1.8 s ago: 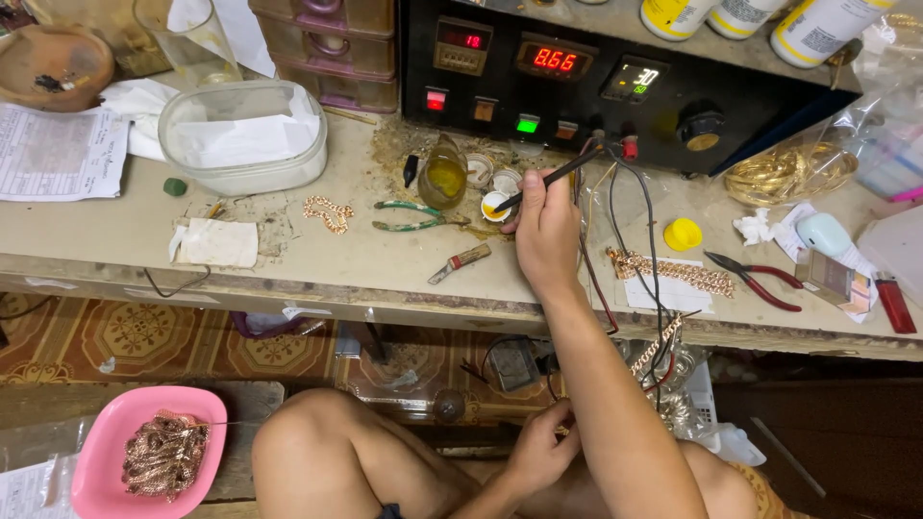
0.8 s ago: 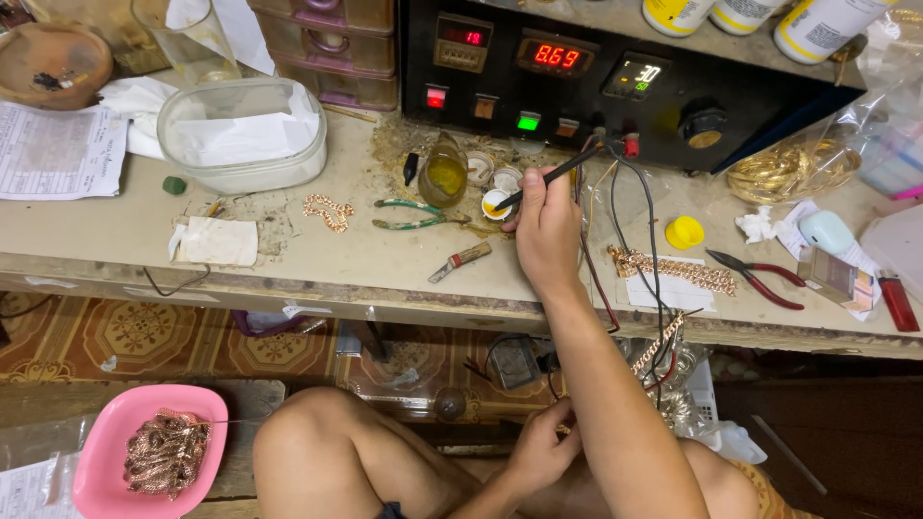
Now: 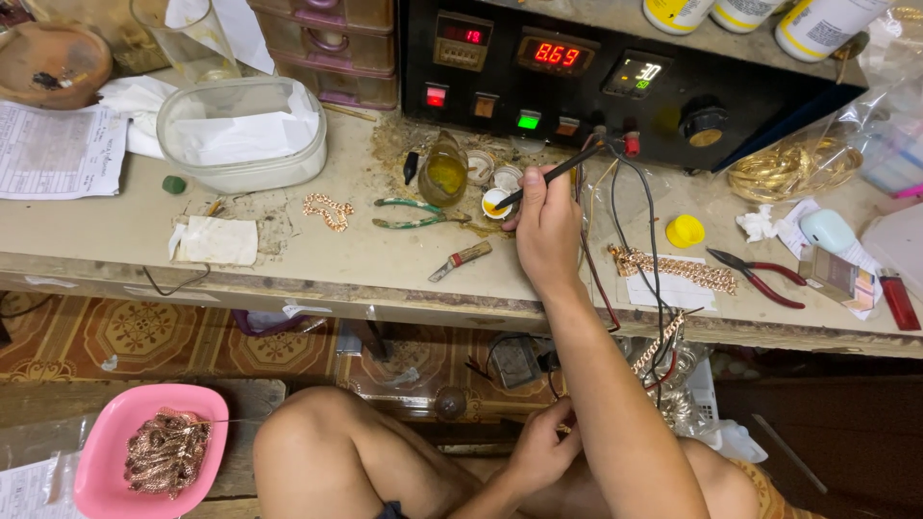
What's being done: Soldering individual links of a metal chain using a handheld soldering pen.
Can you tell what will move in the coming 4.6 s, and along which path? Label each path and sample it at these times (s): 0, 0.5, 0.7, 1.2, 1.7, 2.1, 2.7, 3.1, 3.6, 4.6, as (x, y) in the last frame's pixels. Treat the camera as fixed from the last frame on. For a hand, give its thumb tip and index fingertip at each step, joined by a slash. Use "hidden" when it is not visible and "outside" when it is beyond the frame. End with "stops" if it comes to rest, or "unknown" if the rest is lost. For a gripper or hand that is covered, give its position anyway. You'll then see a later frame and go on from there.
black soldering pen: (551, 174) (551, 175) (559, 178) (819, 393) (731, 493) stops
rose-gold curb chain: (646, 358) (647, 359) (647, 359) (624, 373) (648, 379) (652, 381) stops
left hand: (585, 421)/(585, 421) (587, 421)/(590, 415) (584, 422)/(590, 415) (582, 428)/(587, 418) (623, 458)/(628, 448) (633, 466)/(635, 454) stops
right hand: (535, 174)/(524, 186) (534, 175)/(525, 187) (542, 173)/(529, 187) (771, 345)/(780, 335) (680, 473)/(682, 462) (673, 469)/(679, 468) (662, 465)/(669, 465) stops

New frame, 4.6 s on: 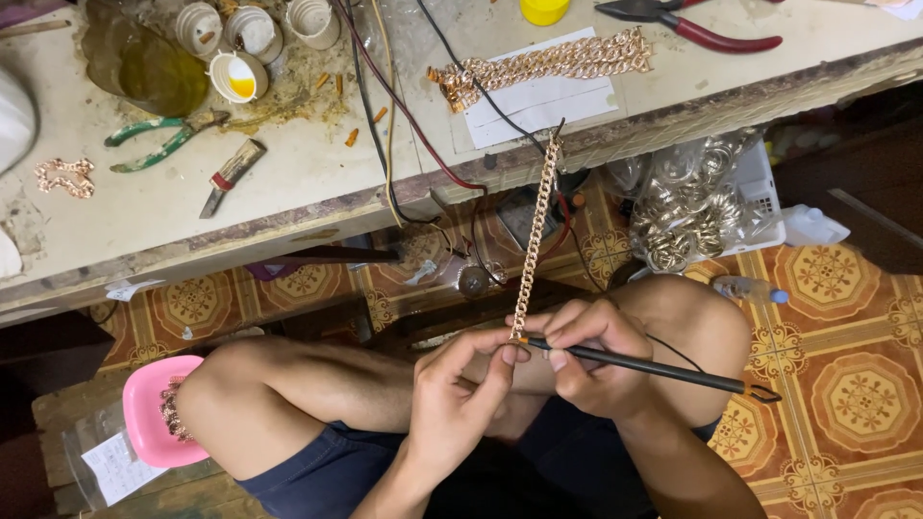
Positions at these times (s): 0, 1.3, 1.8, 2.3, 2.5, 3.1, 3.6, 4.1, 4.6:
right hand: (550, 350)/(558, 344) (557, 338)/(565, 333) stops

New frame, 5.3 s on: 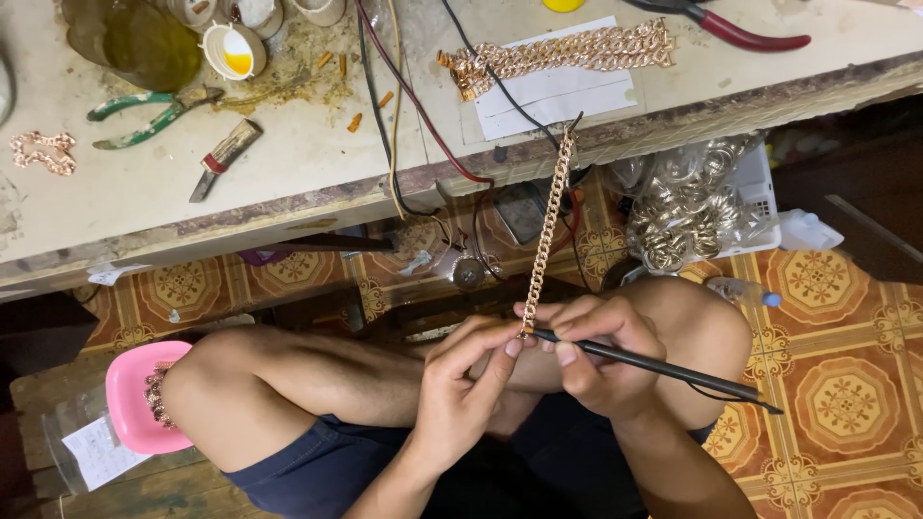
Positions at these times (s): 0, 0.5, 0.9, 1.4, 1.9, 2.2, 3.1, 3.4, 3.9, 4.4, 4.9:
black soldering pen: (645, 363) (647, 363) (649, 365) (643, 361) (658, 345) (656, 340) (657, 340) (657, 340) (657, 337) (656, 337) (649, 347)
left hand: (516, 344)/(531, 329) (519, 347)/(531, 327) (517, 347)/(532, 328) (516, 344)/(531, 327) (518, 352)/(530, 318) (510, 349)/(532, 316) (500, 336)/(533, 316) (501, 330)/(533, 314) (504, 327)/(534, 311) (506, 331)/(535, 313) (509, 336)/(531, 312)
right hand: (558, 342)/(565, 335) (560, 344)/(569, 336) (561, 347)/(570, 339) (559, 340)/(566, 334) (576, 324)/(589, 318) (573, 324)/(579, 318) (575, 322)/(582, 317) (575, 321)/(582, 316) (575, 320)/(582, 314) (578, 320)/(585, 315) (566, 329)/(572, 320)

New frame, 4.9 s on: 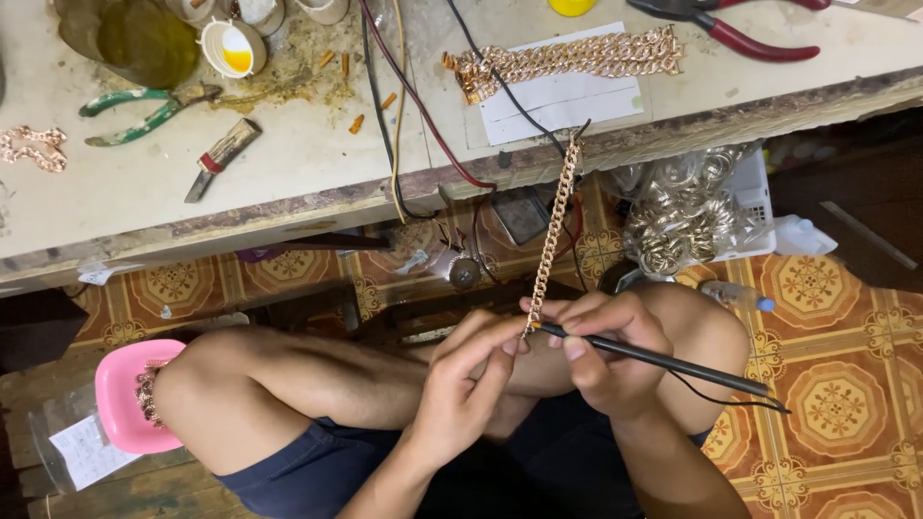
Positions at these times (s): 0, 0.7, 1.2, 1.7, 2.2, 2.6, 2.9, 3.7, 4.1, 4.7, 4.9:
black soldering pen: (652, 358) (654, 358) (653, 358) (656, 362) (657, 365) (655, 363) (656, 363) (673, 338) stops
right hand: (568, 338)/(574, 329) (573, 338)/(578, 331) (571, 338)/(577, 328) (573, 341)/(579, 334) (575, 343)/(580, 336) (576, 338)/(579, 332) (576, 340)/(579, 334) (590, 313)/(599, 307) (583, 322)/(591, 313) stops

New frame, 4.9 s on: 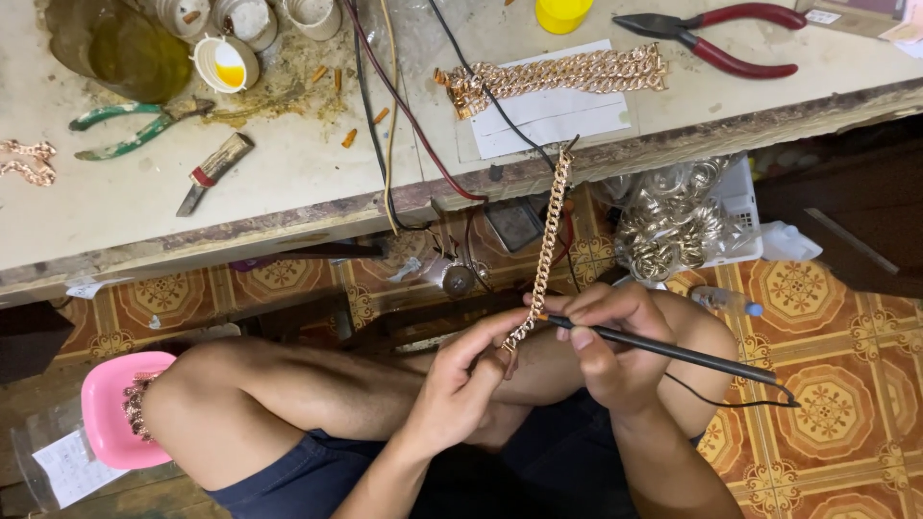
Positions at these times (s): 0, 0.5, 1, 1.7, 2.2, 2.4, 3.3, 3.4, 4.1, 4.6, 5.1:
black soldering pen: (659, 347) (658, 345) (661, 349) (653, 350) (655, 350) (654, 350) (658, 356) (656, 354) (671, 335) (668, 312) (667, 314)
right hand: (576, 331)/(586, 321) (577, 326)/(587, 316) (577, 326)/(584, 321) (571, 331)/(580, 322) (571, 330)/(579, 325) (570, 335)/(580, 325) (573, 335)/(580, 328) (577, 338)/(581, 328) (583, 313)/(594, 310) (577, 306)/(582, 299) (576, 307)/(580, 299)

